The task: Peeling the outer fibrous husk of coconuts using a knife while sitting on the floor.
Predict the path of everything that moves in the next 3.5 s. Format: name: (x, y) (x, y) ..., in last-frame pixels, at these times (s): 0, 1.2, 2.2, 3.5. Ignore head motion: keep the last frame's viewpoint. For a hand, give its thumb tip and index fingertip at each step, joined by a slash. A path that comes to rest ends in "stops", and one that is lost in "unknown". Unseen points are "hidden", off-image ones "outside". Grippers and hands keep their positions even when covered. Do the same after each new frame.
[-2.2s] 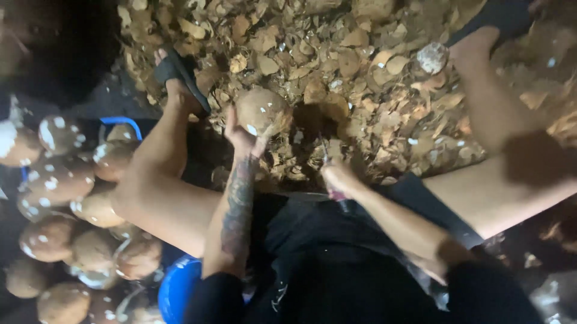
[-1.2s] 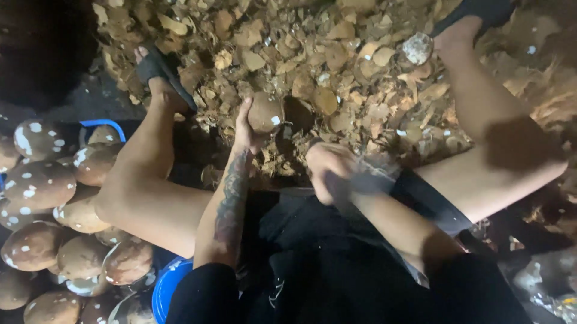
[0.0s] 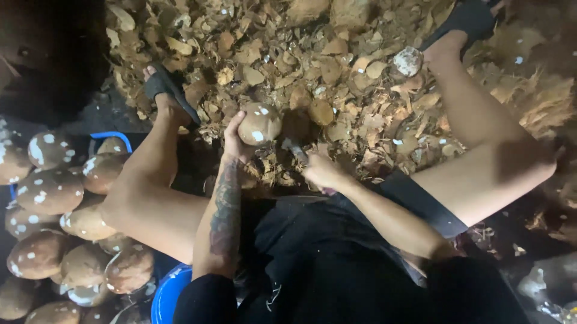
large dark knife: (300, 155) (350, 198) (313, 145) (298, 156)
left hand: (240, 110)/(256, 109) (246, 113)/(262, 117) (243, 116)/(251, 111) (221, 114)/(239, 107)
right hand: (306, 173)/(311, 179) (311, 182)/(312, 177) (309, 169)/(317, 179) (291, 190)/(295, 190)

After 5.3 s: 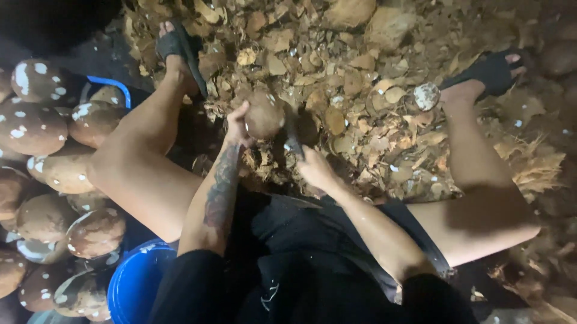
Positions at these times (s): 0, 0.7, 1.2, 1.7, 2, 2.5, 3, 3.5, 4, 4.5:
smooth brown shelled coconut: (264, 115) (257, 108) (273, 117) (267, 114) (276, 119) (277, 116) (281, 114) (281, 115) (280, 114) (280, 110)
large dark knife: (294, 137) (315, 138) (319, 138) (320, 135) (298, 144) (313, 136) (306, 133) (296, 139) (313, 134) (315, 130)
left hand: (246, 101)/(261, 97) (230, 92)/(260, 91) (253, 97)/(269, 98) (249, 84)/(282, 89) (262, 101)/(276, 103) (259, 102)/(274, 100) (265, 102)/(280, 100) (263, 102)/(279, 99) (258, 96)/(272, 95) (264, 94)/(274, 93)
right hand: (301, 165)/(301, 153) (311, 159)/(312, 156) (309, 156)/(309, 155) (316, 158)/(316, 153) (304, 162)/(305, 149) (310, 159)/(307, 157) (308, 159)/(307, 154) (302, 161)/(301, 151) (310, 156)/(310, 159) (314, 151)/(318, 148)

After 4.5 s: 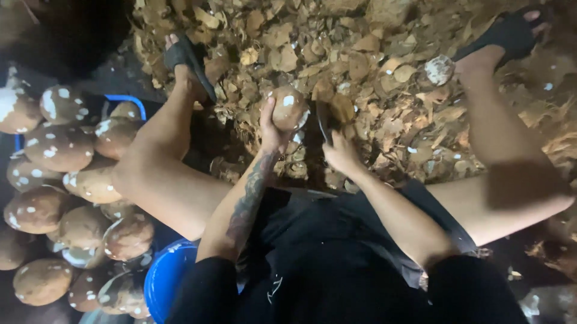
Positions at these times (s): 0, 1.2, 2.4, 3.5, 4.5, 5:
smooth brown shelled coconut: (288, 108) (67, 224) hidden hidden hidden hidden
large dark knife: (325, 126) (361, 162) stops
fibrous tan coconut: (389, 9) (389, 9) (389, 9) (402, 11) (333, 141) (295, 111)
left hand: (270, 93)/(281, 92) (54, 276)/(29, 231) (186, 155)/(184, 106) (344, 32)/outside (323, 168)/(333, 85) (274, 84)/(294, 79)
right hand: (324, 148)/(328, 144) (112, 219)/(19, 215) (357, 24)/(353, 9) (397, 30)/outside (356, 109)/(351, 100) (319, 99)/(313, 72)

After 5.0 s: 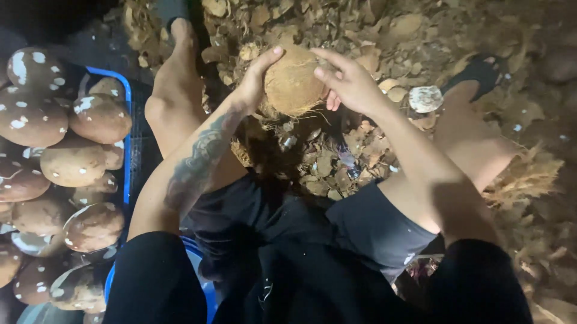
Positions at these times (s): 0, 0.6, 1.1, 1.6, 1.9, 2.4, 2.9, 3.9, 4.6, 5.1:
fibrous tan coconut: (294, 82) (289, 61) (297, 99) (301, 100) (301, 104) (304, 101) (308, 93) (306, 96) (302, 90) (299, 91)
left hand: (276, 51)/(293, 55) (251, 28)/(278, 28) (282, 65)/(289, 66) (288, 66)/(295, 64) (286, 72)/(288, 68) (292, 67)/(300, 69) (292, 59)/(303, 66) (302, 84)/(306, 57) (291, 80)/(296, 45) (287, 83)/(287, 49)
right hand: (319, 72)/(315, 45) (337, 42)/(332, 13) (340, 82)/(329, 62) (353, 62)/(353, 59) (408, 33)/(395, 25) (351, 77)/(348, 73) (375, 58)/(372, 53) (349, 81)/(345, 76) (450, 17)/(445, 10) (350, 65)/(346, 58)

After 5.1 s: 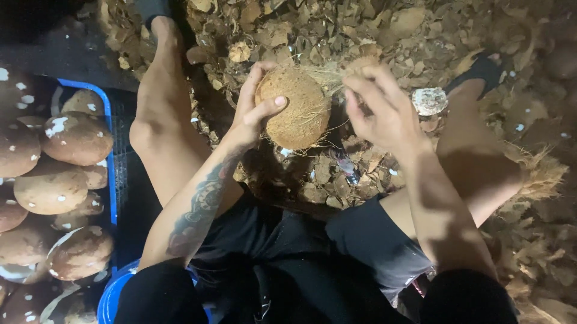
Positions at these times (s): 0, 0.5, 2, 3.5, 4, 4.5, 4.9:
fibrous tan coconut: (293, 107) (297, 107) (296, 107) (309, 85) (280, 92) (314, 86) (315, 98)
left hand: (279, 107)/(279, 67) (279, 104)/(284, 66) (283, 116)/(285, 67) (278, 69)/(298, 56) (232, 72)/(269, 58) (291, 80)/(302, 50) (319, 87)/(321, 54)
right hand: (348, 87)/(343, 82) (353, 78)/(350, 80) (375, 66)/(375, 63) (474, 117)/(471, 106) (323, 65)/(333, 47) (338, 66)/(333, 66) (334, 70)/(333, 61)

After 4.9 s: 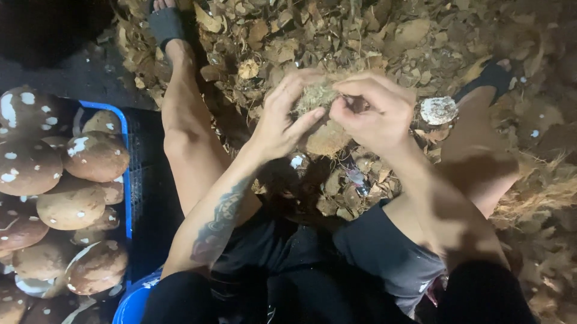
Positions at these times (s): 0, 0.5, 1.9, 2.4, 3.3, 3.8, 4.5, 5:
fibrous tan coconut: (320, 119) (326, 124) (332, 126) (333, 122) (345, 121) (343, 113) (341, 125) (355, 104)
strip of coconut husk: hidden (340, 75) (348, 73) (360, 60) (390, 41) (379, 29) (417, 31) (473, 44)
left hand: (324, 109)/(324, 77) (310, 96)/(317, 71) (319, 122)/(333, 82) (317, 129)/(329, 77) (347, 151)/(347, 85) (342, 137)/(337, 64) (332, 158)/(340, 83) (321, 128)/(338, 101)
right hand: (339, 91)/(337, 84) (356, 75)/(356, 70) (356, 60)/(356, 71) (364, 66)/(363, 53) (397, 44)/(382, 44) (367, 54)/(363, 61) (402, 41)/(389, 48) (458, 44)/(454, 48)

